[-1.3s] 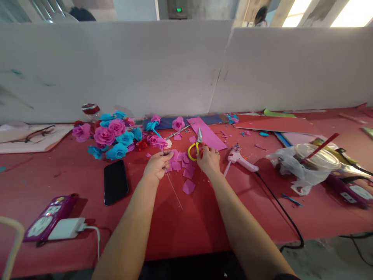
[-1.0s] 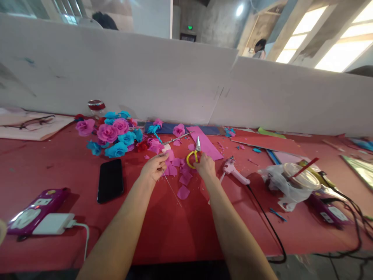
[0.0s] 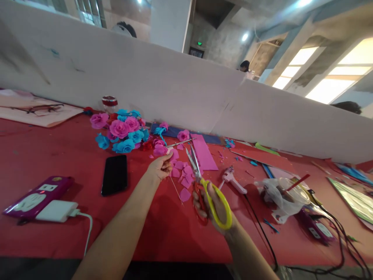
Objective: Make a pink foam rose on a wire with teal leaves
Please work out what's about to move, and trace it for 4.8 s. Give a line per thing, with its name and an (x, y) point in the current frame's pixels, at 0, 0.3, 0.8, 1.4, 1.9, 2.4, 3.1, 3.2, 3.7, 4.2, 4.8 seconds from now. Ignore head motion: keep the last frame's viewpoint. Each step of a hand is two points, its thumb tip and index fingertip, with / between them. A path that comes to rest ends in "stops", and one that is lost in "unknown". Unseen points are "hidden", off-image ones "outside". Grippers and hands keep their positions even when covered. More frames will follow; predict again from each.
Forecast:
pink foam rose on a wire: (161, 150) (160, 151) (159, 151) (164, 147) (167, 146) (165, 148) (170, 149) (172, 148) (181, 165) (181, 198) (180, 202)
scissors with yellow and red handles: (202, 187) (196, 199) (193, 196) (197, 190) (199, 189) (203, 166) (203, 162) stops
pink hot glue gun: (231, 178) (231, 178) (231, 178) (231, 178) (231, 178) (231, 178) (231, 178) (231, 178) (231, 178) (251, 203) (222, 210)
left hand: (173, 153)/(167, 156) (173, 153)/(168, 155) (174, 153)/(168, 156) (179, 155)/(172, 157) (182, 156)/(174, 158) (180, 158)/(172, 159) (185, 160)/(178, 158) (187, 162)/(182, 160) (199, 177)/(191, 174) (201, 193)/(196, 189) (198, 193)/(197, 191)
right hand: (207, 181)/(196, 184) (201, 193)/(187, 199) (197, 191)/(186, 199) (203, 184)/(190, 194) (207, 183)/(193, 198) (197, 165)/(199, 165) (184, 162)/(184, 164) (185, 165)/(185, 167) (239, 190)/(238, 182) (244, 211)/(238, 207) (223, 215)/(223, 225)

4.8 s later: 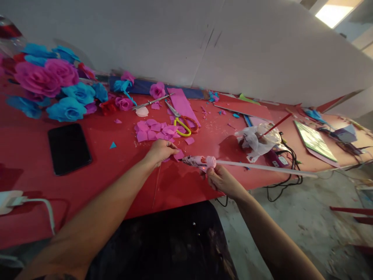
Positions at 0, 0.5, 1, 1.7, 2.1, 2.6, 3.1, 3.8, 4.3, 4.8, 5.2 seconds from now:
pink foam rose on a wire: (160, 163) (160, 164) (160, 164) (147, 107) (143, 100) hidden hidden (144, 118) (159, 121) (154, 116) (144, 112)
pink hot glue gun: (202, 163) (202, 159) (203, 156) (214, 131) stops
pink foam petal: (178, 156) (178, 154) (178, 155) (161, 124) (176, 112) (183, 109) (176, 109) (184, 106) stops
left hand: (179, 152)/(177, 150) (177, 155)/(178, 151) (178, 155)/(178, 151) (169, 133)/(162, 128) (159, 115)/(158, 118) unknown
right hand: (203, 167)/(203, 175) (203, 164)/(203, 173) (205, 161)/(207, 171) (167, 129)/(167, 130) (179, 107)/(177, 113) (188, 104)/(188, 108) (183, 107)/(182, 110) (192, 103)/(191, 106) (189, 105)/(188, 108) stops

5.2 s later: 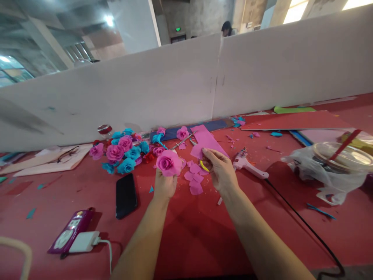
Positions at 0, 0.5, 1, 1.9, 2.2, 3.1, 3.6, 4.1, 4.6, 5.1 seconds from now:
pink foam rose on a wire: (168, 163) (174, 172) (165, 167) (173, 153) (170, 152) (177, 156) (180, 157) (173, 151) (173, 148) (184, 152)
pink foam petal: (198, 152) (196, 152) (197, 154) (191, 160) (187, 161) (188, 168) (191, 169) (195, 169) (192, 167) (187, 163)
left hand: (181, 163)/(175, 161) (186, 168)/(181, 166) (179, 161)/(178, 162) (183, 162)/(180, 163) (181, 162)/(178, 162) (187, 172)/(184, 167) (189, 173)/(187, 169) (177, 158)/(184, 166) (176, 156)/(178, 160) (183, 166)/(186, 163)
right hand: (204, 149)/(204, 150) (202, 151)/(201, 151) (203, 156)/(202, 151) (194, 157)/(195, 158) (192, 159)/(192, 160) (195, 167)/(185, 163) (202, 167)/(191, 174) (200, 163)/(192, 167) (198, 163)/(191, 166) (191, 163)/(190, 165)

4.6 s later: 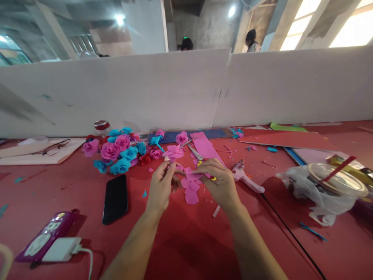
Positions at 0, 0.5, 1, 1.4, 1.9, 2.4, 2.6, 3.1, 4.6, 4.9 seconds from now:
pink foam rose on a wire: (174, 153) (184, 159) (190, 163) (190, 163) (190, 163) (189, 161) (184, 161) (189, 169) (175, 161) (181, 160)
pink foam petal: (193, 176) (187, 171) (189, 169) (189, 168) (189, 168) hidden hidden hidden hidden hidden
left hand: (177, 163)/(178, 167) (182, 174)/(185, 170) (185, 174)/(187, 170) (187, 173)/(190, 173) (186, 175)/(190, 173) (186, 172)/(190, 178) (183, 171)/(183, 181) (184, 177)/(185, 184) (181, 171)/(178, 178) (183, 172)/(184, 177)
right hand: (199, 172)/(192, 175) (191, 172)/(189, 173) (192, 170)/(194, 174) (195, 170)/(195, 173) (195, 169)/(194, 173) (194, 171)/(199, 163) (194, 175)/(201, 166) (193, 183)/(190, 184) (190, 179)/(187, 177) (185, 178)/(183, 179)

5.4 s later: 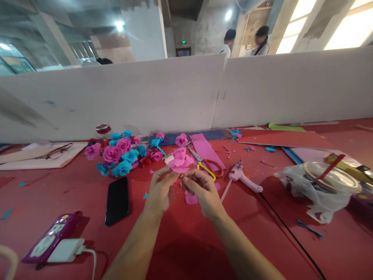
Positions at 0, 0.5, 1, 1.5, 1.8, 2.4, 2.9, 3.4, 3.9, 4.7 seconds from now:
pink foam rose on a wire: (180, 160) (182, 164) (183, 167) (184, 163) (181, 165) (183, 164) (184, 164) (186, 164) (185, 165) (184, 167)
left hand: (182, 170)/(181, 171) (182, 171)/(181, 170) (189, 176)/(187, 169) (180, 172)/(171, 162) (174, 177)/(172, 173) (176, 179)/(172, 179) (167, 168)/(163, 168) (186, 176)/(183, 167) (183, 172)/(182, 173) (184, 174)/(181, 167)
right hand: (184, 177)/(182, 178) (186, 174)/(193, 174) (188, 175)/(192, 170) (185, 173)/(184, 173) (183, 175)/(182, 179) (185, 175)/(184, 176) (185, 173)/(187, 175) (187, 172)/(190, 172) (186, 174)/(188, 172) (183, 178)/(185, 175)

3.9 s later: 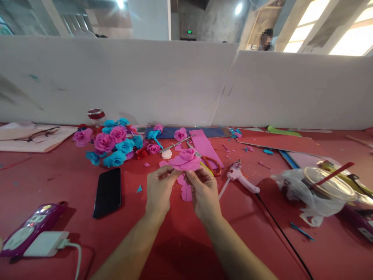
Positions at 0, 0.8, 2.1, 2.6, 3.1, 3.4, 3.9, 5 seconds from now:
pink foam rose on a wire: (186, 160) (186, 162) (185, 157) (170, 145) (184, 156) (187, 160) (176, 167) (176, 158)
left hand: (184, 167)/(182, 168) (185, 170)/(182, 162) (186, 165)/(182, 160) (170, 155)/(176, 155) (183, 162)/(184, 173) (191, 170)/(186, 180) (175, 165)/(174, 163) (172, 163)/(175, 161)
right hand: (187, 170)/(189, 169) (184, 174)/(186, 172) (186, 174)/(183, 171) (178, 176)/(176, 175) (191, 165)/(194, 169) (191, 171)/(197, 169) (192, 168)/(190, 165) (182, 170)/(182, 175)

